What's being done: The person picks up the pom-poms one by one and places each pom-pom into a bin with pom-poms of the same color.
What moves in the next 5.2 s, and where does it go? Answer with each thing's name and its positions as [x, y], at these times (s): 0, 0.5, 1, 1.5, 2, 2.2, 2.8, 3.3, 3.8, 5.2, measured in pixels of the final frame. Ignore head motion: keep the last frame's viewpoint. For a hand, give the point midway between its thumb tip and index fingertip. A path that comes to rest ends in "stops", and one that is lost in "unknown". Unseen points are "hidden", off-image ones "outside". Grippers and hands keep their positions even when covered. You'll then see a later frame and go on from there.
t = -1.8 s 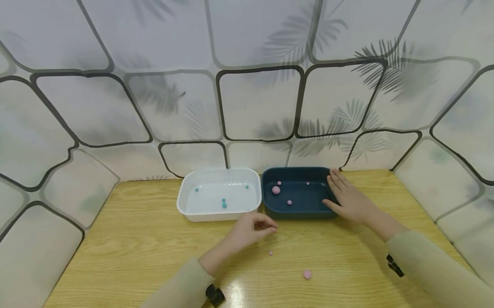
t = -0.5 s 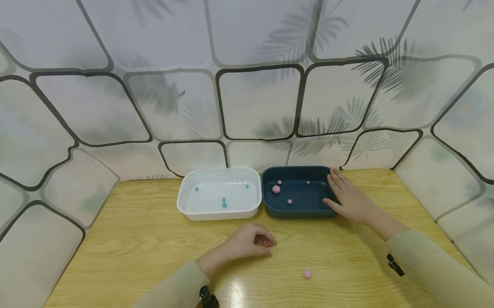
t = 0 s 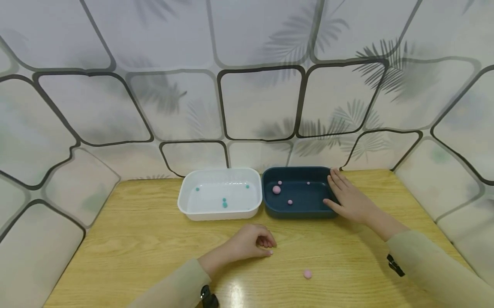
small pink pom-pom: [271, 252] [273, 251] [274, 248] [276, 245] [283, 238] [285, 233] [291, 207] [290, 192] [288, 185] [288, 197]
left hand: [274, 250] [273, 251] [275, 248] [277, 244] [285, 238] [287, 233] [291, 210] [292, 192] [290, 185] [285, 188]

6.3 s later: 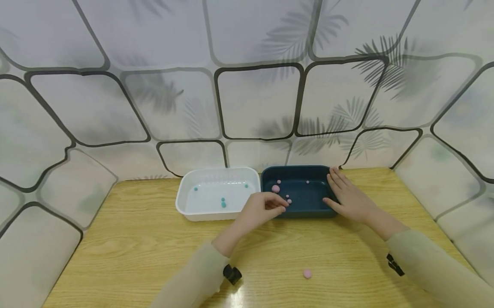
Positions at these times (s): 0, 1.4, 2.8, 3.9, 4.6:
larger pink pom-pom: [307, 274] [307, 274] [307, 274] [310, 269] [309, 260]
left hand: [286, 208] [302, 249] [310, 270] [311, 270] [312, 260]

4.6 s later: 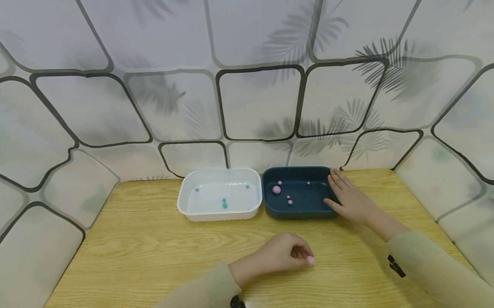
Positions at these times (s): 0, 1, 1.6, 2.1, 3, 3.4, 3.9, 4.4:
larger pink pom-pom: [310, 260] [307, 224] [299, 198] [293, 184] [286, 182] stops
left hand: [312, 260] [310, 225] [302, 199] [294, 184] [287, 180] [286, 181] [285, 180] [281, 183]

